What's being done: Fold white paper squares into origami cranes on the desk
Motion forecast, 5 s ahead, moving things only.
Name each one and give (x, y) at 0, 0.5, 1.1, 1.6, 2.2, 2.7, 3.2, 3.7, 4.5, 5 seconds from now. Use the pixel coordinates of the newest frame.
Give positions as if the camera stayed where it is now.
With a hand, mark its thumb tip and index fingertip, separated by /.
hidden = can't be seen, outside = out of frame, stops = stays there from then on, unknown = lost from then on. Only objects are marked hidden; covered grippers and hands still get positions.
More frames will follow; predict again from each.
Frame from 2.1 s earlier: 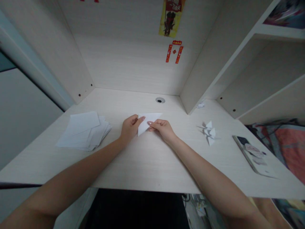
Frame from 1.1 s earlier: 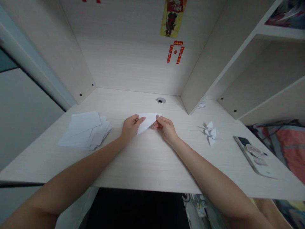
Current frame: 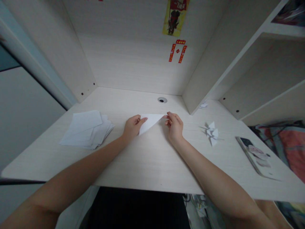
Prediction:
white paper square: (149, 121) (149, 118) (153, 117) (152, 117) (152, 117) (152, 118) (149, 118) (142, 124) (138, 120) (141, 124)
left hand: (148, 119)/(139, 125) (147, 117)/(143, 122) (151, 122)/(150, 123) (151, 121)/(149, 122) (150, 121)/(149, 121) (150, 120)/(148, 123) (149, 119)/(147, 123) (146, 118)/(145, 122) (141, 113)/(138, 119) (143, 113)/(142, 118)
right hand: (168, 113)/(167, 115) (151, 122)/(152, 125) (158, 117)/(156, 119) (157, 117)/(156, 119) (156, 118)/(155, 121) (156, 118)/(155, 122) (153, 121)/(151, 127) (147, 126)/(150, 135) (152, 122)/(149, 123) (148, 126)/(149, 130)

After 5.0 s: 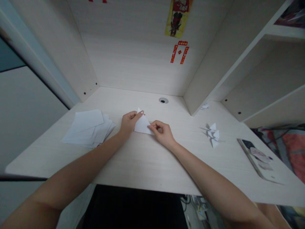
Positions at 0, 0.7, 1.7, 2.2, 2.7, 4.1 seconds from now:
white paper square: (142, 124) (153, 113) (150, 112) (151, 113) (156, 115) (149, 116)
left hand: (144, 113)/(144, 118) (153, 126)/(152, 129) (152, 123)/(151, 128) (150, 123)/(149, 126) (153, 129)/(154, 125) (146, 115)/(146, 117)
right hand: (149, 126)/(150, 131) (154, 122)/(154, 124) (167, 114)/(165, 112) (158, 118)/(157, 111) (151, 124)/(155, 113) (156, 120)/(155, 116)

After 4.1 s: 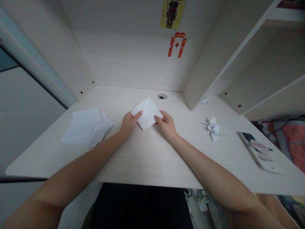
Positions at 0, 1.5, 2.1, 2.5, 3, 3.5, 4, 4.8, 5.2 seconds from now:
white paper square: (147, 113) (149, 110) (150, 110) (151, 108) (149, 107) (144, 115) (145, 116) (145, 112) (149, 114)
left hand: (144, 112)/(145, 114) (147, 114)/(145, 114) (145, 113)/(144, 112) (139, 110)/(138, 106) (138, 106)/(142, 109) (142, 112)/(144, 107) (144, 113)/(146, 109) (141, 113)/(144, 110) (146, 118)/(149, 113)
right hand: (155, 116)/(154, 112) (154, 115)/(157, 112) (155, 114)/(158, 111) (157, 113)/(160, 110) (157, 114)/(160, 114) (152, 118)/(154, 113) (153, 118)/(153, 113) (152, 121)/(154, 113) (158, 113)/(158, 116)

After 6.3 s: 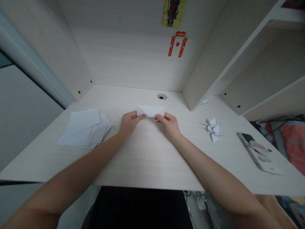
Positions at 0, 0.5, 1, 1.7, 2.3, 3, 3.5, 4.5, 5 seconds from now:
white paper square: (151, 111) (150, 113) (150, 116) (151, 116) (151, 117) (154, 121) (149, 119) (149, 120) (151, 116)
left hand: (147, 115)/(147, 115) (149, 117)/(138, 104) (148, 115)/(148, 115) (149, 116)/(149, 117) (147, 114)/(148, 116) (152, 123)/(152, 124) (148, 117)/(148, 121) (147, 117)/(147, 121) (149, 117)/(149, 115)
right hand: (157, 115)/(158, 119) (156, 117)/(161, 115) (158, 115)/(155, 117) (158, 114)/(157, 118) (158, 114)/(157, 118) (157, 115)/(157, 117) (151, 120)/(153, 122) (151, 120)/(155, 125) (154, 117)/(157, 123)

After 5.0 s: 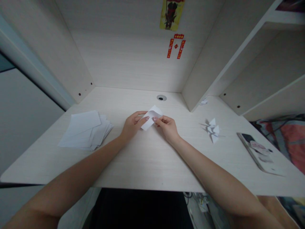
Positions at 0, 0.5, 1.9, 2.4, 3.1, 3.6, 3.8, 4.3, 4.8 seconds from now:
white paper square: (151, 118) (151, 118) (147, 125) (146, 125) (146, 124) (143, 127) (142, 127) (142, 128) (138, 124)
left hand: (149, 118)/(148, 117) (150, 122)/(149, 126) (148, 119)/(148, 123) (146, 118)/(147, 122) (148, 117)/(148, 121) (149, 120)/(147, 121) (148, 120)/(147, 121) (148, 119)/(147, 121) (142, 114)/(141, 116)
right hand: (154, 119)/(157, 124) (156, 117)/(158, 121) (153, 120)/(153, 124) (150, 122)/(150, 122) (150, 122)/(151, 128) (147, 126)/(150, 133) (146, 127)/(149, 133) (145, 129)/(148, 136) (143, 133)/(146, 138)

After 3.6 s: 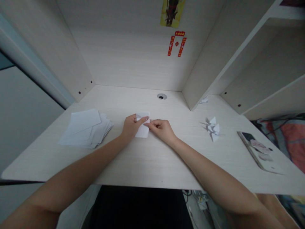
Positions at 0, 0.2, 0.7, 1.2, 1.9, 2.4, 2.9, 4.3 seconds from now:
white paper square: (143, 125) (142, 125) (142, 126) (138, 122) (134, 117) (146, 119) (146, 115) (150, 114)
left hand: (149, 118)/(147, 119) (149, 118)/(147, 119) (148, 118)/(147, 119) (142, 112)/(141, 114) (136, 107)/(136, 108) (145, 113)/(149, 113) (148, 117)/(148, 111) (144, 116)/(146, 113)
right hand: (147, 125)/(150, 131) (146, 125)/(149, 132) (145, 127)/(148, 134) (143, 132)/(146, 137) (146, 127)/(144, 124) (145, 128)/(145, 117) (147, 124)/(148, 114) (156, 114)/(158, 119)

